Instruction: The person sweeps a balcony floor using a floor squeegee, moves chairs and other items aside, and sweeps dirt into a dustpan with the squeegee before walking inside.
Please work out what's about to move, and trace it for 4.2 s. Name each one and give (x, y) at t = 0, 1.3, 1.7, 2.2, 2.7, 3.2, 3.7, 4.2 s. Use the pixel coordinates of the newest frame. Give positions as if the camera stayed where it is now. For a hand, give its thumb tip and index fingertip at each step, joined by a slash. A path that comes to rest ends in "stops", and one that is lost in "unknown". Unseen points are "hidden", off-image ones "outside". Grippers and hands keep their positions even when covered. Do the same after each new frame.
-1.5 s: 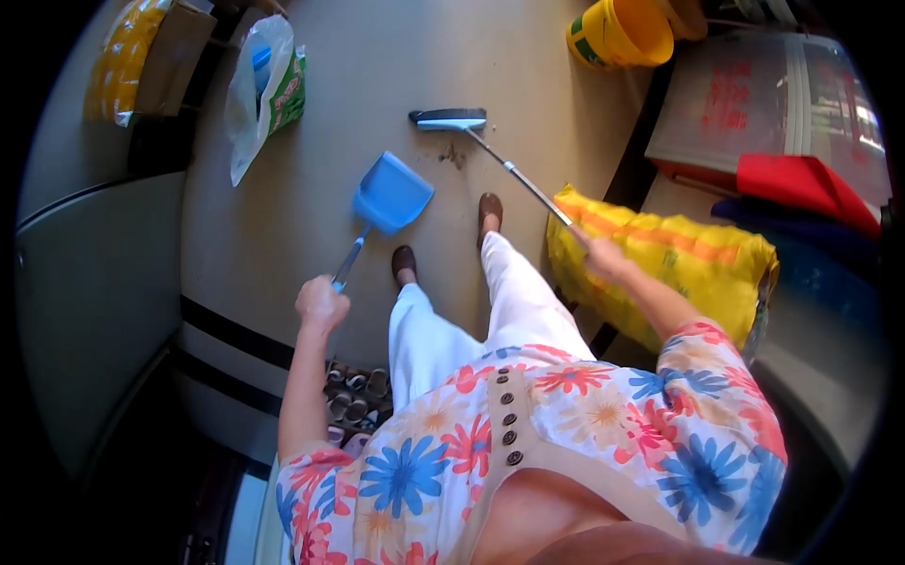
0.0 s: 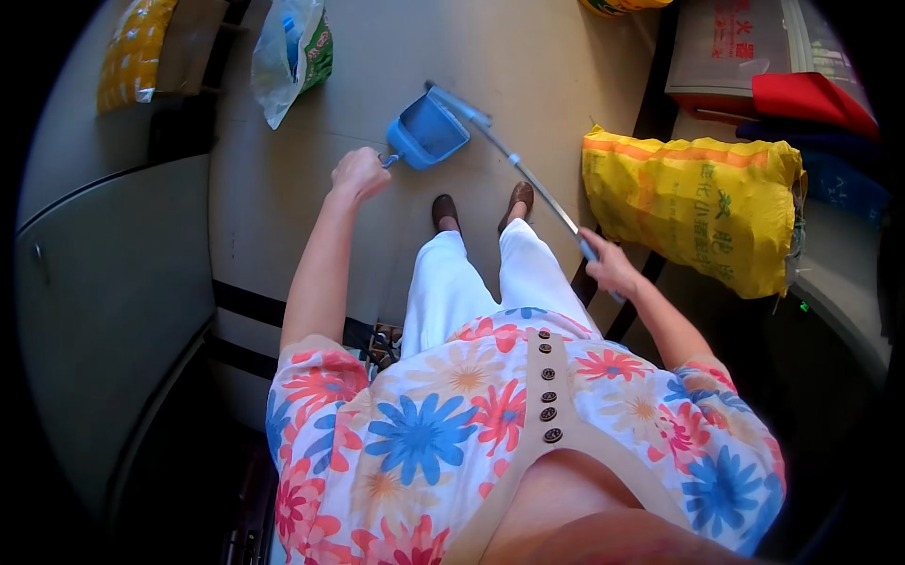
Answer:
blue long-handled dustpan: (427, 133) (395, 176) (394, 185) (401, 190) (435, 220) (479, 274) (529, 317) (600, 344)
light blue floor squeegee broom: (475, 120) (501, 141) (458, 186) (486, 130) (469, 195) (503, 298) (567, 354) (630, 374)
left hand: (371, 174)/(377, 164) (336, 273)/(337, 253) (323, 282)/(329, 264) (343, 296)/(346, 278) (467, 329)/(449, 321) (536, 376)/(520, 375) (607, 395)/(592, 396) (668, 396)/(662, 396)
right hand: (595, 267)/(582, 233) (600, 298)/(592, 262) (546, 313)/(537, 284) (584, 259)/(573, 226) (618, 250)/(587, 237) (575, 411)/(562, 401) (622, 436)/(615, 440) (681, 420)/(679, 423)

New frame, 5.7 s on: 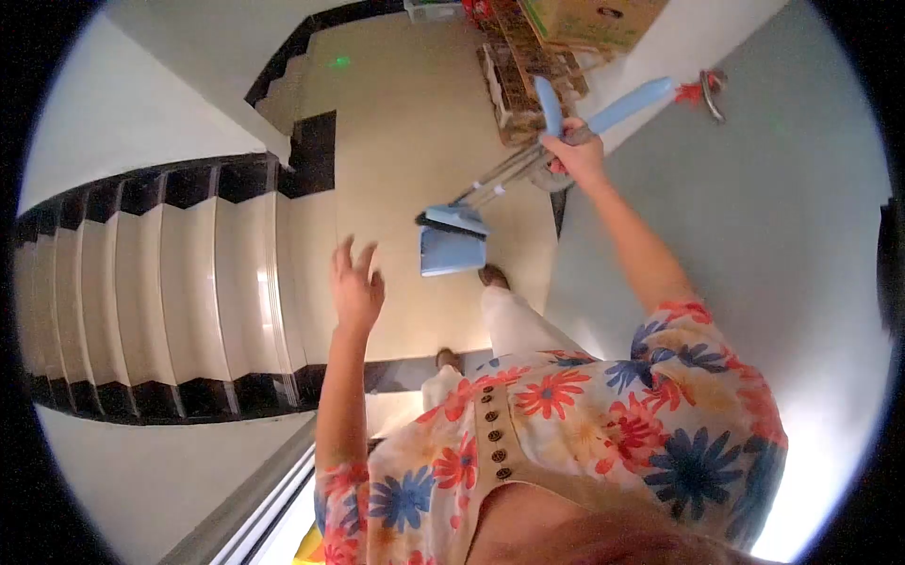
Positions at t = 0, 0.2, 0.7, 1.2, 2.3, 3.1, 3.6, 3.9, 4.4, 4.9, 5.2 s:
blue long-handled dustpan: (452, 243) (478, 206) (538, 147) (536, 146) hidden hidden hidden hidden hidden hidden hidden
light blue floor squeegee broom: (462, 212) (491, 179) (576, 124) (574, 129) hidden hidden hidden hidden hidden hidden hidden
left hand: (371, 274)/(371, 246) (359, 298)/(353, 278) (387, 346)/(376, 333) (398, 388)/(387, 381) (491, 545)/(482, 544) (542, 563)/(540, 561) outside outside outside outside outside
right hand: (546, 139)/(554, 133) (570, 99)/(573, 101) (640, 61)/(643, 69) (633, 72)/(639, 65) (359, 384)/(362, 377) outside outside outside outside outside outside

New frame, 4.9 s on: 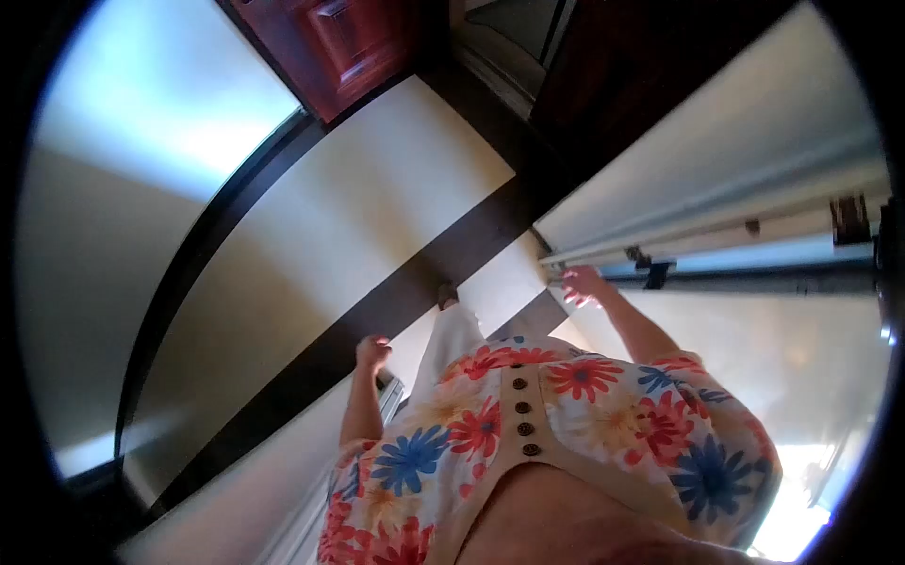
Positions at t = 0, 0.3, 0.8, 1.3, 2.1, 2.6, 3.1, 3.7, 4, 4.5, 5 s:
striped mesh door curtain: (512, 31) (512, 31) (512, 31) outside outside hidden hidden hidden hidden hidden hidden
left hand: (388, 349)/(387, 345) (385, 172)/(387, 165) (394, 105)/(394, 104) outside outside outside outside outside outside outside outside
right hand: (562, 281)/(559, 277) (559, 199)/(558, 200) outside outside (643, 12)/(643, 15) outside/(657, 1) outside/(691, 1) (711, 10)/(710, 13) (723, 13)/(722, 14) outside outside

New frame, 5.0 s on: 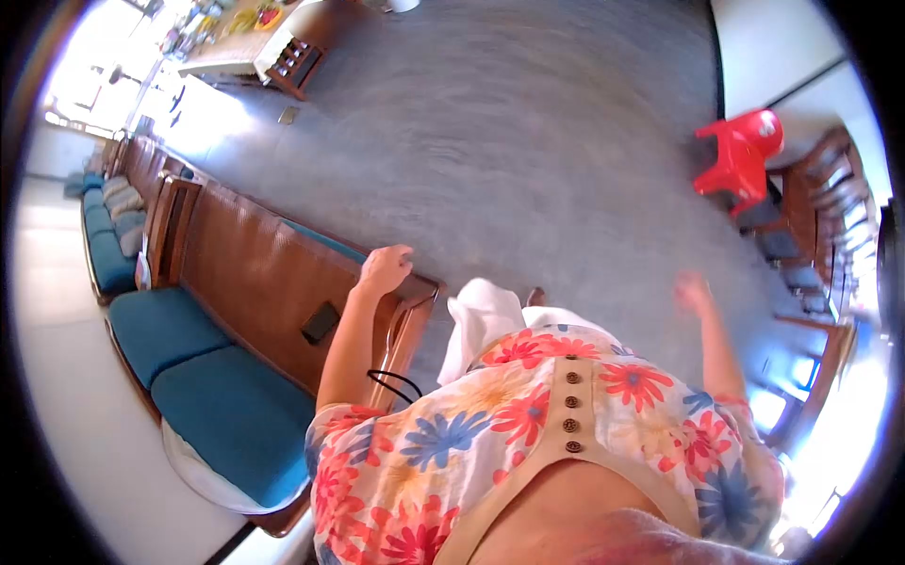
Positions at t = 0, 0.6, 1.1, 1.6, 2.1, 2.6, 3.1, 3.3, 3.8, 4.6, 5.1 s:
left hand: (408, 265)/(409, 252) (389, 24)/(392, 24) outside outside outside outside outside outside outside outside outside
right hand: (679, 283)/(679, 276) (635, 101)/(633, 102) outside outside outside outside outside outside outside outside outside

